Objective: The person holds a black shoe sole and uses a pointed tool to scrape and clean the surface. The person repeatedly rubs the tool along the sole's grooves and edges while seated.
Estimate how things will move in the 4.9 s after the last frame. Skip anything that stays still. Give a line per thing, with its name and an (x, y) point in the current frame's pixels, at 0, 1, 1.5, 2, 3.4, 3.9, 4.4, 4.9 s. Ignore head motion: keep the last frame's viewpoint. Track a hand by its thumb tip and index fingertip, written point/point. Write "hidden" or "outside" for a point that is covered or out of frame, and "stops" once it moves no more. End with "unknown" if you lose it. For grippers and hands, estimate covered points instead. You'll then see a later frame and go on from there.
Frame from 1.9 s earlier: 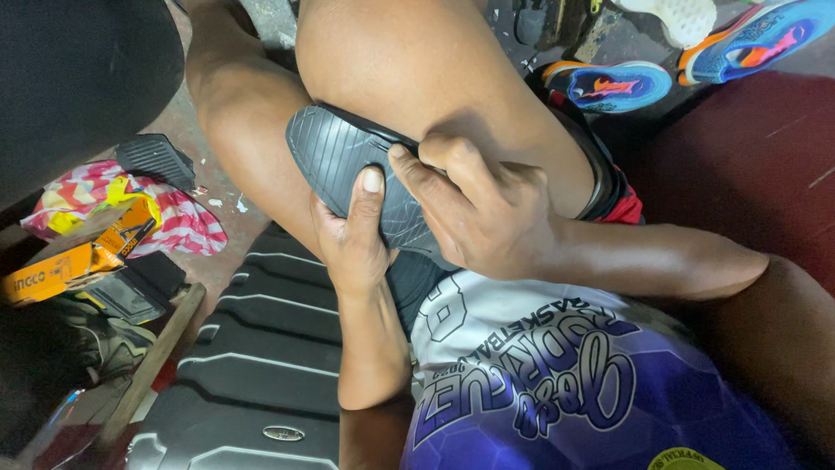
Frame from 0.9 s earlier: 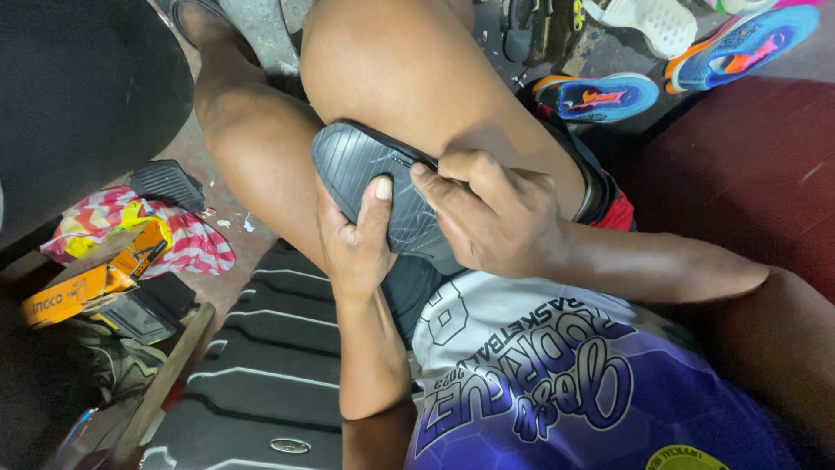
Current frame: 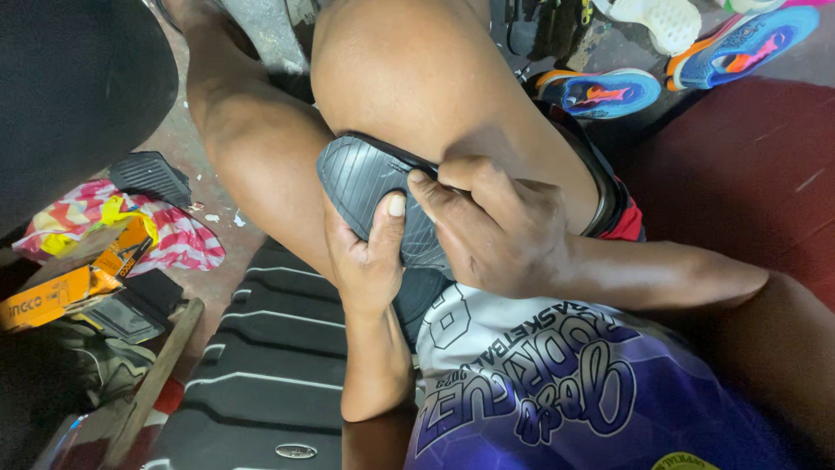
black shoe with grooved sole: (394, 198) (414, 216) (404, 196) (399, 191) (409, 189) (407, 180) (407, 182) (432, 202)
wooden-handled pointed tool: (411, 174) (446, 209) (425, 165) (419, 157) (451, 197) (449, 187) (448, 183) (508, 126)
left hand: (402, 200)/(358, 154) (409, 186)/(387, 149) (414, 187)/(390, 154) (417, 184)/(395, 154) (429, 180)/(397, 141) (436, 178)/(401, 149) (437, 176)/(402, 147) (425, 199)/(409, 158)
right hand: (434, 203)/(418, 174) (459, 214)/(436, 179) (453, 203)/(434, 165) (448, 197)/(429, 153) (460, 198)/(443, 152) (458, 192)/(443, 142) (458, 183)/(433, 137) (506, 148)/(484, 100)

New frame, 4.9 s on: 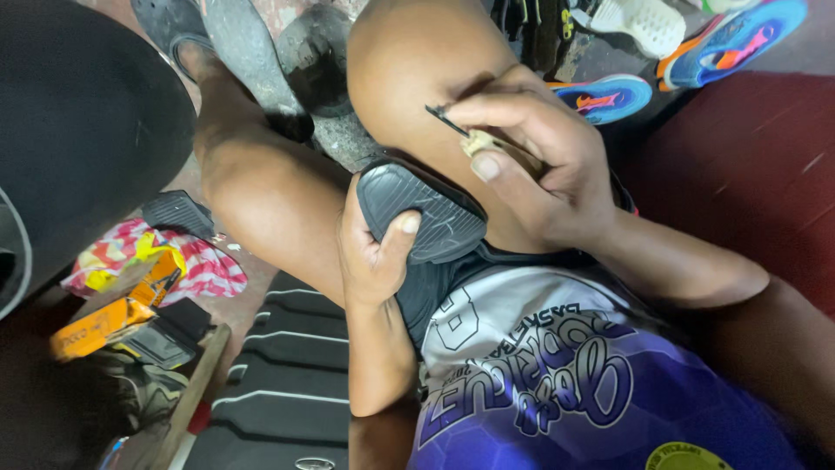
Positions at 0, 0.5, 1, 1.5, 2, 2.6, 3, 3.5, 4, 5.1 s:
black shoe with grooved sole: (424, 215) (405, 244) (391, 246) (385, 245) (384, 242) (383, 232) (381, 235) (377, 231) (376, 229) (360, 226)
wooden-handled pointed tool: (480, 141) (441, 198) (430, 242) (411, 242) (365, 208) (406, 229) (400, 235) (375, 227) (429, 193) (403, 207)
left hand: (416, 213)/(400, 176) (391, 250)/(380, 213) (368, 254)/(356, 216) (355, 243)/(338, 203) (357, 236)/(334, 195) (354, 225)/(327, 187) (361, 226)/(332, 187) (371, 222)/(338, 183) (331, 222)/(314, 177) (354, 223)/(274, 182)
right hand: (481, 161)/(456, 120) (453, 208)/(408, 180) (426, 245)/(398, 226) (419, 246)/(384, 225) (356, 213)/(321, 173) (415, 229)/(381, 205) (414, 235)/(377, 208) (384, 227)/(348, 197) (427, 197)/(397, 169) (443, 237)/(410, 206)

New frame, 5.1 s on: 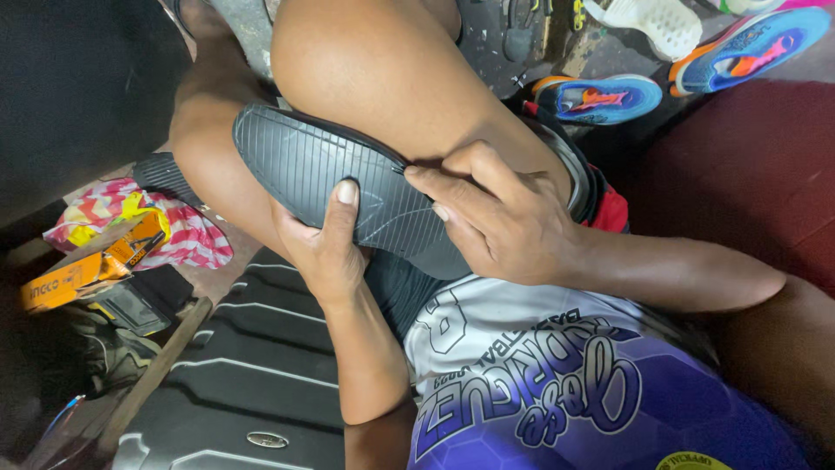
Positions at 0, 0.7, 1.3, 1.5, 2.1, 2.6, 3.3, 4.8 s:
black shoe with grooved sole: (359, 193) (365, 191) (368, 191) (365, 187) (365, 184) (366, 180) (363, 185) (381, 189)
wooden-handled pointed tool: (407, 174) (418, 167) (411, 161) (407, 157) (411, 155) (404, 143) (393, 149) (389, 146)
left hand: (353, 188)/(271, 137) (367, 187)/(285, 137) (372, 183)/(310, 138) (369, 180)/(320, 143) (373, 178)/(292, 124) (370, 182)/(298, 134) (359, 181)/(286, 128) (373, 182)/(303, 122)
right hand: (446, 210)/(415, 172) (450, 207)/(427, 168) (444, 198)/(421, 160) (448, 194)/(419, 156) (449, 199)/(421, 156) (435, 182)/(414, 146) (440, 189)/(406, 151) (433, 183)/(401, 141)

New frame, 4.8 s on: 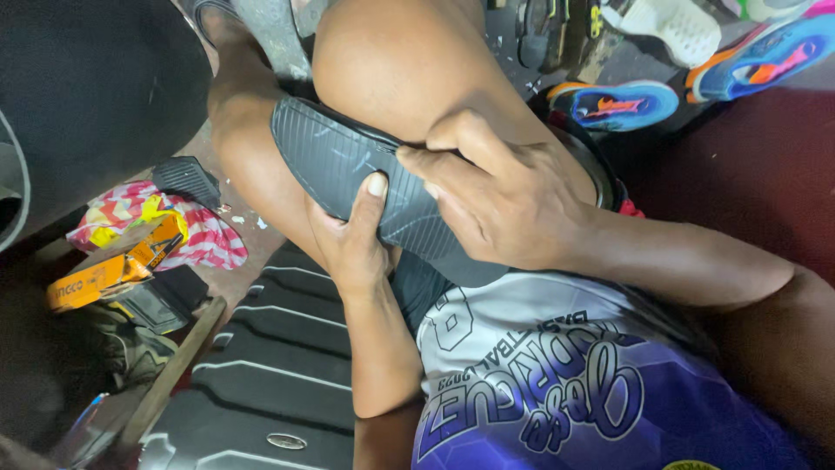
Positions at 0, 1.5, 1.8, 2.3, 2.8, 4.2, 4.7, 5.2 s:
wooden-handled pointed tool: (397, 154) (382, 141) (349, 138) (440, 200) (463, 190) (445, 161) (440, 183) (409, 158)
left hand: (381, 187)/(312, 128) (376, 176)/(303, 125) (398, 191)/(339, 128) (396, 204)/(317, 134) (383, 193)/(305, 132) (406, 197)/(346, 135) (396, 195)/(326, 136) (397, 185)/(325, 131)
right hand: (440, 189)/(408, 149) (428, 182)/(395, 147) (398, 177)/(362, 144) (452, 208)/(427, 187) (458, 202)/(436, 174) (442, 169)/(415, 142) (455, 193)/(427, 163) (452, 191)/(416, 159)

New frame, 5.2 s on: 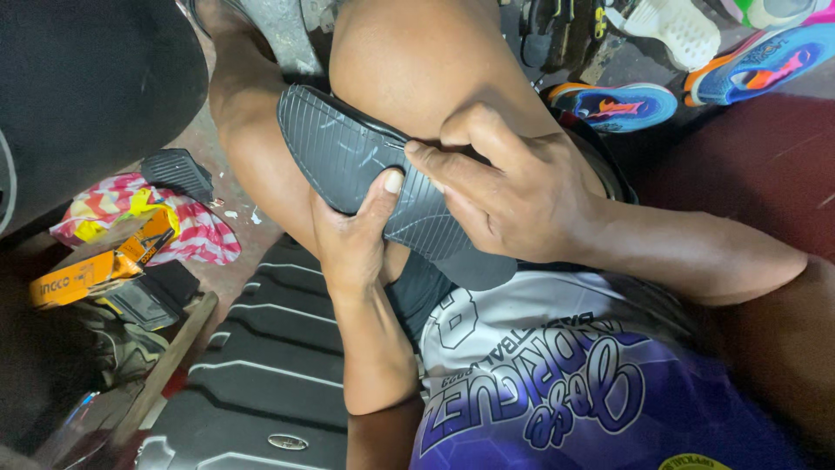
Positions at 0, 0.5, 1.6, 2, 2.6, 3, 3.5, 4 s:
black shoe with grooved sole: (394, 188) (391, 177) (391, 185) (401, 194) (390, 213) (394, 198) (393, 203) (386, 197)
wooden-handled pointed tool: (407, 150) (383, 133) (399, 143) (458, 138) (442, 175) (435, 181) (409, 169) (393, 153)
left hand: (392, 180)/(322, 123) (404, 191)/(374, 142) (388, 190)/(332, 140) (400, 182)/(345, 111) (374, 212)/(329, 168) (381, 195)/(325, 143) (384, 195)/(328, 146) (387, 192)/(332, 141)
right hand: (448, 185)/(414, 151) (422, 170)/(395, 136) (438, 175)/(405, 145) (444, 148)/(432, 118) (438, 195)/(428, 164) (452, 201)/(430, 177) (444, 196)/(416, 170) (426, 187)/(399, 155)

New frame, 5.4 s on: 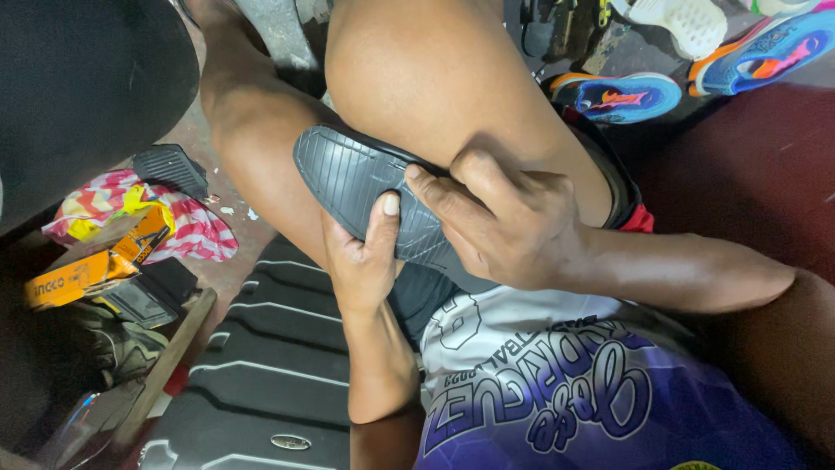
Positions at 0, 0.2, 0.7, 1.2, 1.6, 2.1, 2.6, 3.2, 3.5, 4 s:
black shoe with grooved sole: (394, 211) (390, 208) (390, 215) (365, 245) (329, 256) (308, 272) (348, 261) (393, 259) (359, 262) (302, 214)
wooden-handled pointed tool: (407, 171) (394, 165) (345, 150) (491, 154) (502, 198) (494, 179) (521, 110) (406, 95) (320, 97) (382, 163)
left hand: (394, 204)/(333, 150) (392, 206)/(334, 151) (384, 202)/(334, 150) (304, 272)/(293, 215) (231, 308)/(232, 252) (212, 343)/(201, 282) (209, 349)/(253, 318) (267, 287)/(349, 246) (246, 257)/(310, 193) (200, 224)/(170, 151)
right hand: (441, 203)/(416, 170) (430, 199)/(403, 165) (396, 188)/(362, 153) (488, 173)/(468, 161) (477, 222)/(470, 189) (469, 223)/(475, 175) (510, 163)/(501, 96) (401, 147)/(376, 90) (303, 144)/(299, 116) (343, 210)/(340, 154)

